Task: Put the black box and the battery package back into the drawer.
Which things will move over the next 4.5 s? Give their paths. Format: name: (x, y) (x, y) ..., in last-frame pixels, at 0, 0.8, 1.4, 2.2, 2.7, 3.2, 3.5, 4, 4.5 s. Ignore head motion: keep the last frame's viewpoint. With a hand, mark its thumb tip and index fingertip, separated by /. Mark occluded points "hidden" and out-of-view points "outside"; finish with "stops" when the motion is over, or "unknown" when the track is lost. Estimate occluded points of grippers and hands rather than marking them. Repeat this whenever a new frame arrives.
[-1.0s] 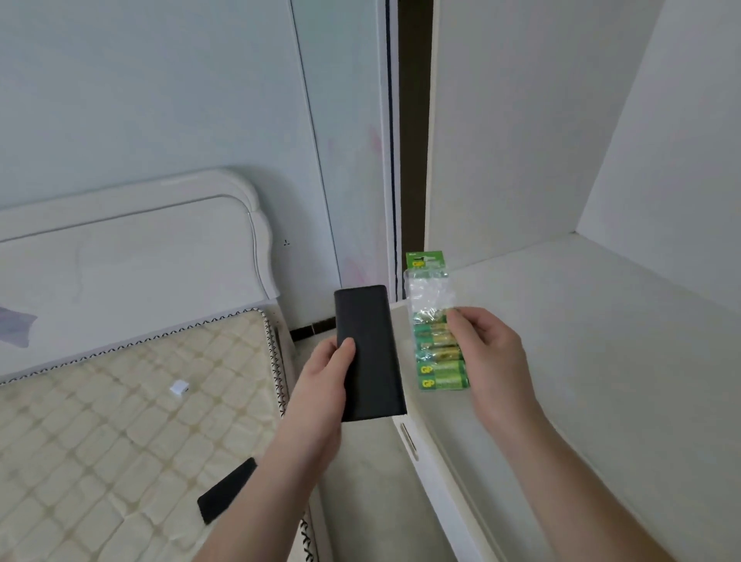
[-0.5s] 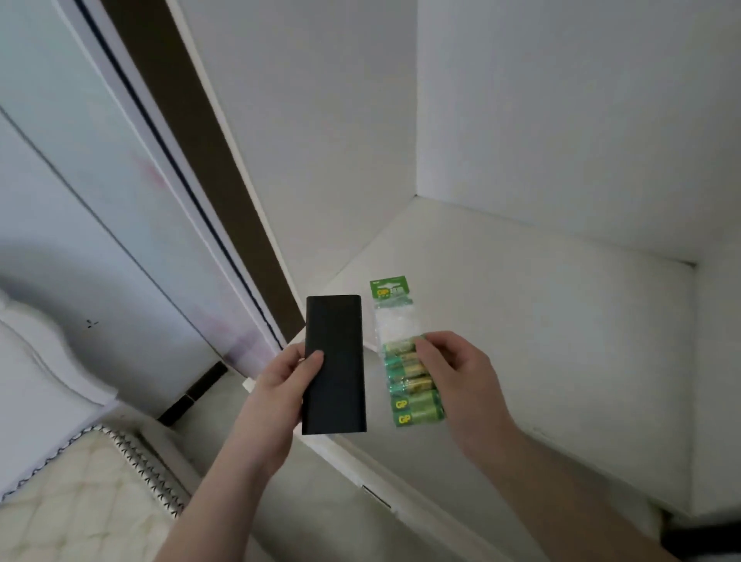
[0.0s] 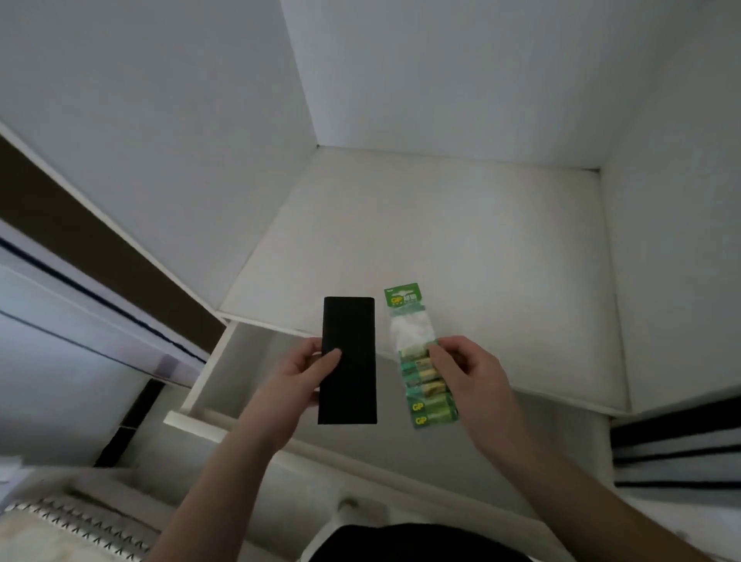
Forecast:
black rectangular box: (348, 360) (219, 346) (325, 358) (329, 367) (271, 355) (271, 355) (271, 355) (271, 355) hidden
green battery package: (419, 356) (268, 343) (369, 374) (375, 376) (335, 371) (335, 371) (335, 371) (335, 371) hidden
white wardrobe drawer: (382, 440) (382, 440) (382, 440) (382, 440) (382, 440) (382, 437) (385, 415) (390, 398) (386, 378)
left hand: (337, 352)/(347, 348) (334, 398)/(337, 400) (367, 394)/(368, 395) (364, 397)/(348, 394) (354, 396)/(348, 395) (320, 487)/(335, 465) (334, 438)/(343, 425) (304, 421)/(316, 408) (314, 392)/(332, 366)
right hand: (433, 349)/(427, 353) (408, 412)/(404, 413) (427, 412)/(424, 420) (434, 410)/(437, 419) (432, 408)/(436, 411) (369, 501)/(383, 475) (381, 455)/(396, 439) (400, 451)/(405, 438) (403, 412)/(418, 386)

